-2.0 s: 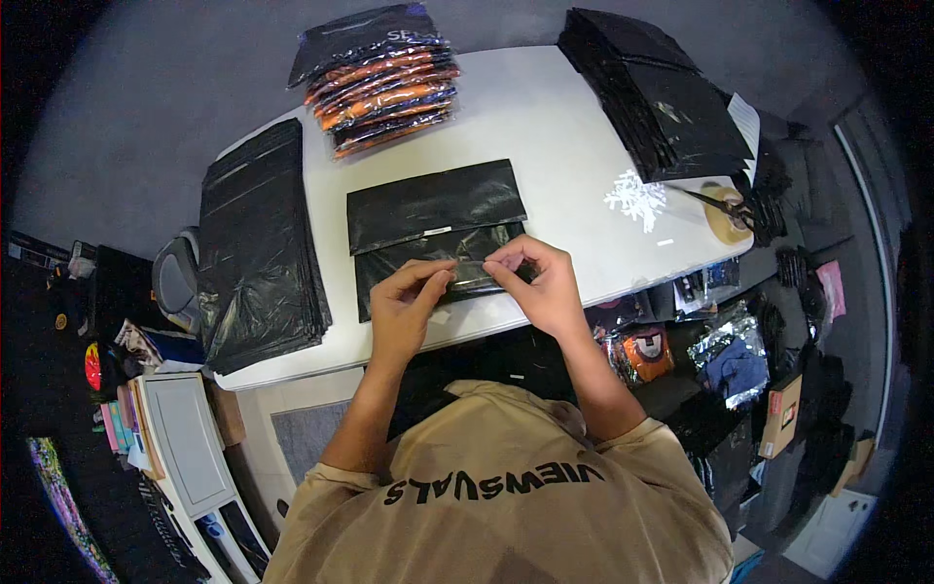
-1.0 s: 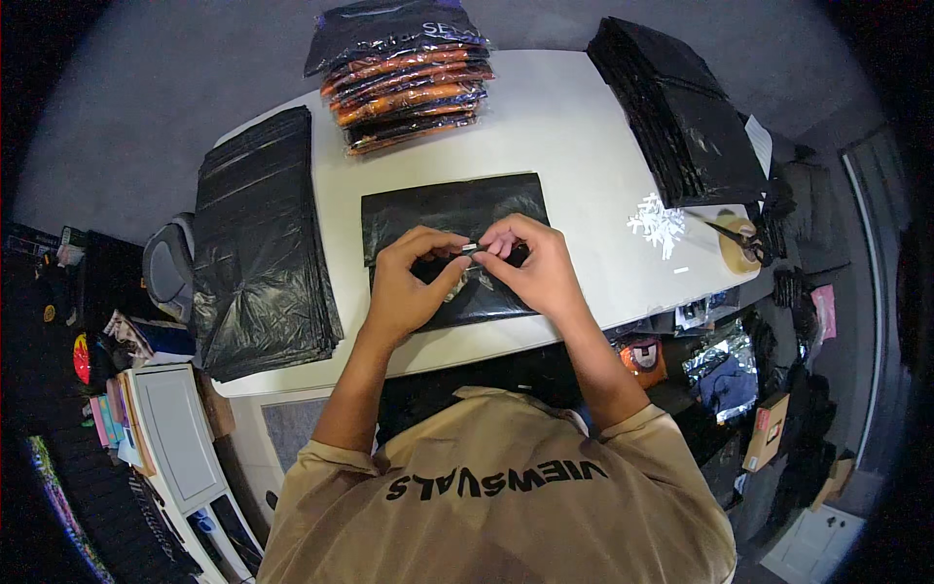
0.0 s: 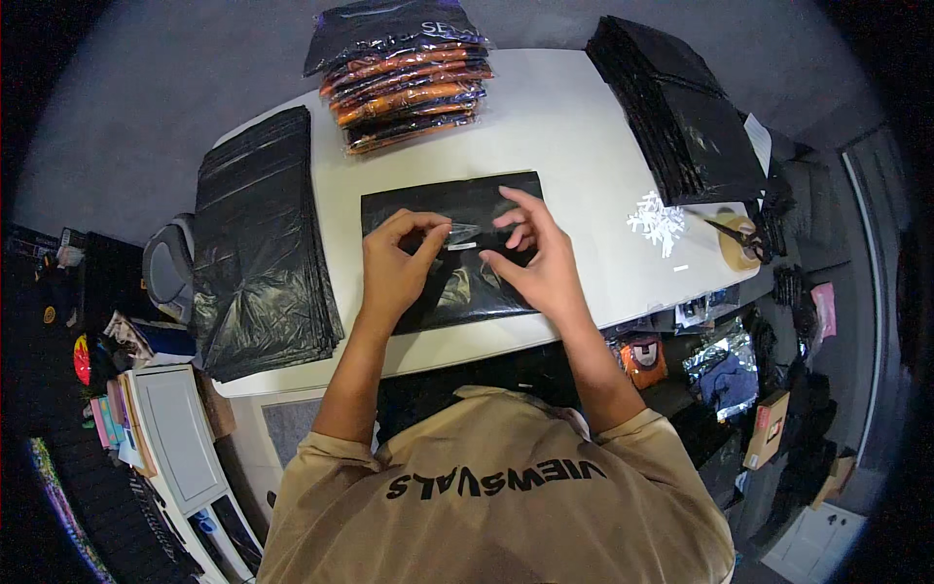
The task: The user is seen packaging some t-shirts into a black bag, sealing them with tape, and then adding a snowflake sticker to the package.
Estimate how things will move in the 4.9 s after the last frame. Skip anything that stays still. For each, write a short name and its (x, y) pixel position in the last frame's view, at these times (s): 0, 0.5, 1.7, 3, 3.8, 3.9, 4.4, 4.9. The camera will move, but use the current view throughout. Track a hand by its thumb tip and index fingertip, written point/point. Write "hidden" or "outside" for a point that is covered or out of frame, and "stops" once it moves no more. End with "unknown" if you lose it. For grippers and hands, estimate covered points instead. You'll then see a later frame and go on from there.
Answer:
left hand: (443, 229)/(443, 225) (458, 251)/(448, 226) (451, 237)/(450, 227) (427, 271)/(450, 250) (443, 270)/(442, 240) (436, 267)/(431, 236) (468, 280)/(458, 241) (453, 277)/(444, 251)
right hand: (487, 258)/(496, 201) (481, 263)/(482, 237) (491, 260)/(489, 251) (489, 266)/(486, 255) (487, 263)/(480, 235) (491, 264)/(483, 232) (475, 281)/(474, 239) (484, 286)/(484, 245)

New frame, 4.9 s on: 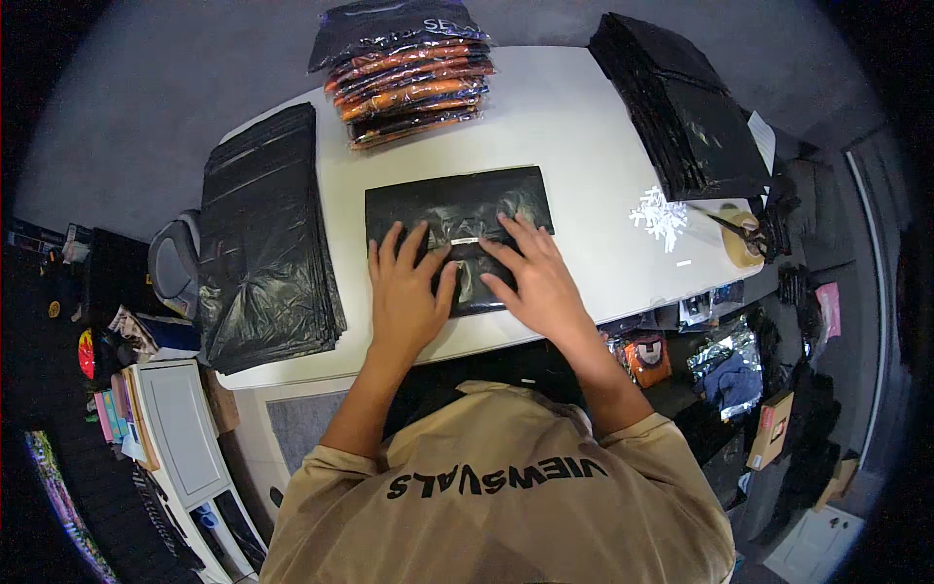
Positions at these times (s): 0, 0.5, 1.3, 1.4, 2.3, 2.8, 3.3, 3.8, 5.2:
left hand: (455, 269)/(447, 243) (463, 259)/(453, 237) (428, 211)/(417, 178) (422, 212)/(410, 179) (440, 156)/(422, 175) (401, 153)/(380, 175) (376, 165)/(368, 176) (367, 161)/(361, 179) (364, 220)/(359, 245)
right hand: (486, 278)/(487, 238) (481, 261)/(482, 229) (483, 198)/(487, 166) (487, 198)/(491, 165) (454, 147)/(477, 169) (490, 143)/(516, 161) (509, 140)/(527, 155) (513, 138)/(527, 157) (534, 201)/(554, 199)

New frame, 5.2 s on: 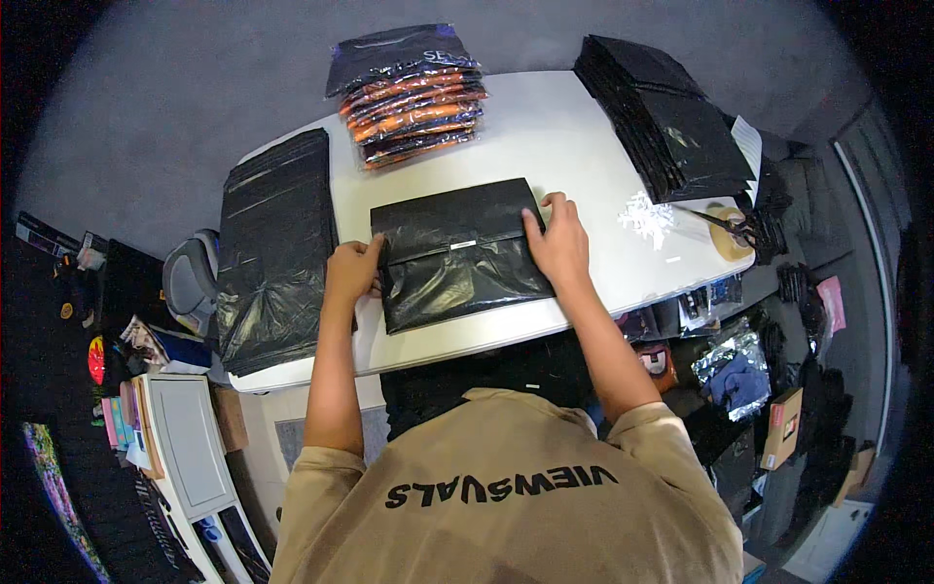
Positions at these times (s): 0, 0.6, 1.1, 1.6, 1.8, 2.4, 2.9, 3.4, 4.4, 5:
folded black plastic package: (460, 253) (460, 251) (462, 251) (463, 252) (459, 252) (463, 237) (479, 238) (455, 256) stops
left hand: (375, 234)/(370, 258) (384, 252)/(380, 271) (387, 251)/(383, 268) (388, 250)/(383, 268) (387, 253)/(382, 269) (525, 161)/(504, 175) (385, 212)/(395, 218) (373, 226)/(369, 244) (423, 249)/(402, 210) (366, 257)/(355, 263)
right hand: (529, 212)/(547, 210) (496, 258)/(500, 224) (445, 271)/(451, 227) (446, 289)/(446, 256) (438, 307)/(430, 278) (502, 202)/(458, 198) (505, 208)/(460, 216) (517, 199)/(522, 214) (470, 232)/(475, 196) (524, 231)/(542, 241)

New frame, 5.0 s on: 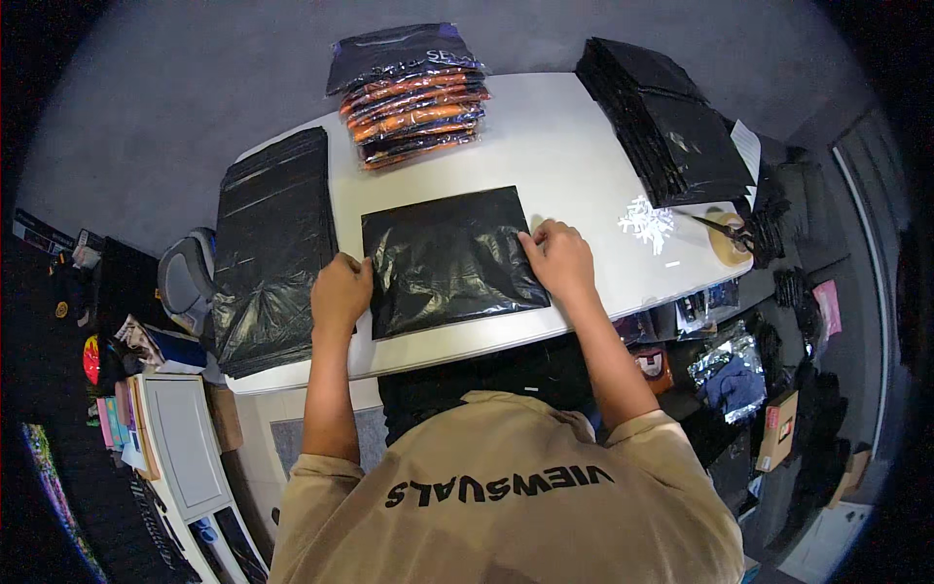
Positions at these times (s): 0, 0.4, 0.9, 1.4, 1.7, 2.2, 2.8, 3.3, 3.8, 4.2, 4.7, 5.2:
folded black plastic package: (451, 260) (450, 259) (450, 260) (447, 261) (474, 238) (644, 155) (670, 152) (664, 150) (696, 138) stops
left hand: (364, 260)/(352, 266) (363, 261)/(356, 268) (368, 260)/(362, 268) (368, 256)/(357, 267) (386, 237)/(376, 253) (580, 117)/(574, 131) (645, 121)/(631, 133) (641, 122)/(633, 132) (639, 342)/(644, 301) (396, 334)/(392, 317) (327, 345)/(314, 328) (337, 347)/(321, 326)
right hand: (523, 235)/(541, 245) (525, 237)/(535, 241) (526, 230)/(537, 235) (522, 231)/(534, 237) (561, 218)/(568, 225) (725, 139)/(721, 149) (715, 129)/(713, 139) (726, 142)/(728, 144) (638, 260)/(583, 243) (470, 324)/(406, 332) (361, 354)/(341, 330) (364, 356)/(342, 330)

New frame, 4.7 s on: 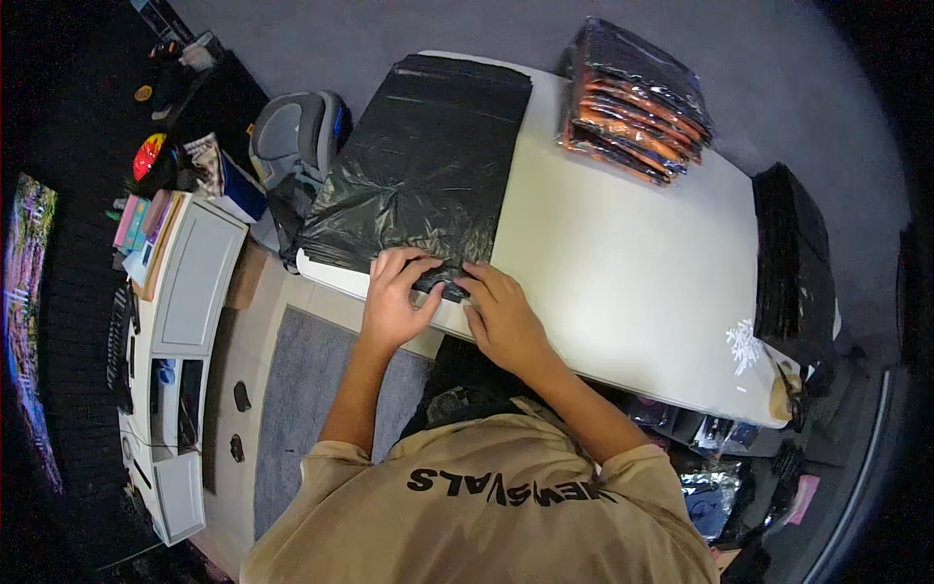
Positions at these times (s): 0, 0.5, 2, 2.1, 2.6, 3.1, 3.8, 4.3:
flat empty black mailer bag: (426, 172) (426, 168) (624, 269) (624, 270) (632, 264) (630, 270) (635, 277) (704, 325)
left hand: (437, 283)/(436, 260) (446, 291)/(444, 263) (603, 255)/(616, 221) (619, 261)/(633, 225) (606, 240)/(615, 197) (601, 222)/(595, 182) (596, 238)/(587, 191) (610, 219)/(608, 203)
right hand: (467, 312)/(463, 279) (469, 315)/(464, 278) (701, 258)/(726, 239) (685, 257)/(714, 227) (658, 256)/(679, 233) (670, 261)/(683, 239) (647, 258)/(670, 235) (641, 220)/(654, 194)

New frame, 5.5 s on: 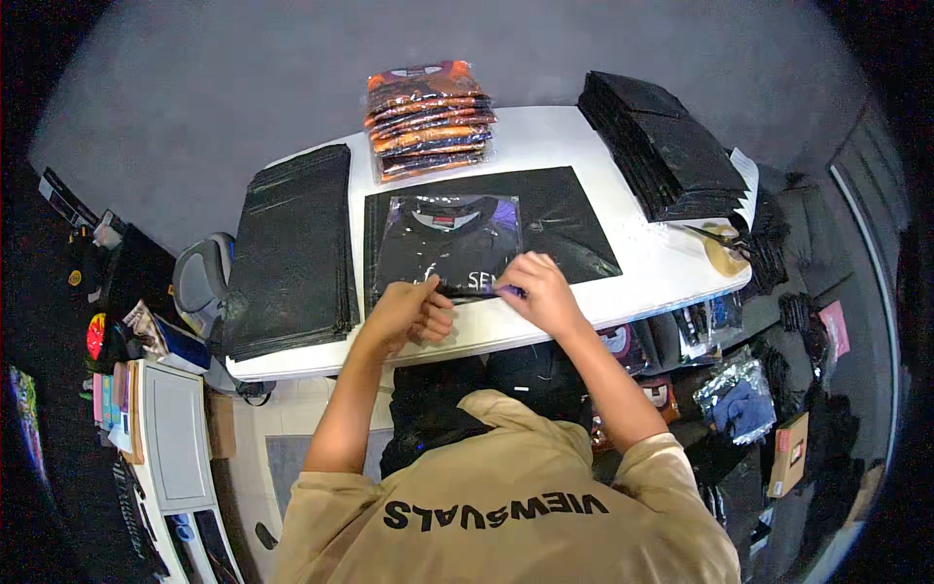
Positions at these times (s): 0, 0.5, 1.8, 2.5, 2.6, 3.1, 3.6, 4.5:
flat empty black mailer bag: (534, 231) (534, 231) (534, 231) (534, 231) (534, 231) (534, 231) (462, 240) (475, 238)
black t-shirt in clear wrap: (450, 245) (454, 246) (451, 251) (438, 254) (417, 259) (312, 263) (300, 280) (292, 285)
left hand: (432, 270)/(445, 300) (475, 225)/(462, 200) (389, 225)/(370, 222) (383, 233)/(394, 232) (360, 248)/(372, 241) (246, 286)/(221, 281) (261, 287)/(258, 285) (374, 212)/(381, 211)
right hand: (503, 289)/(507, 283) (466, 230)/(469, 200) (488, 243)/(505, 205) (501, 237)/(517, 236) (480, 237)/(495, 227) (343, 222)/(355, 189) (376, 238)/(377, 211) (399, 244)/(397, 215)

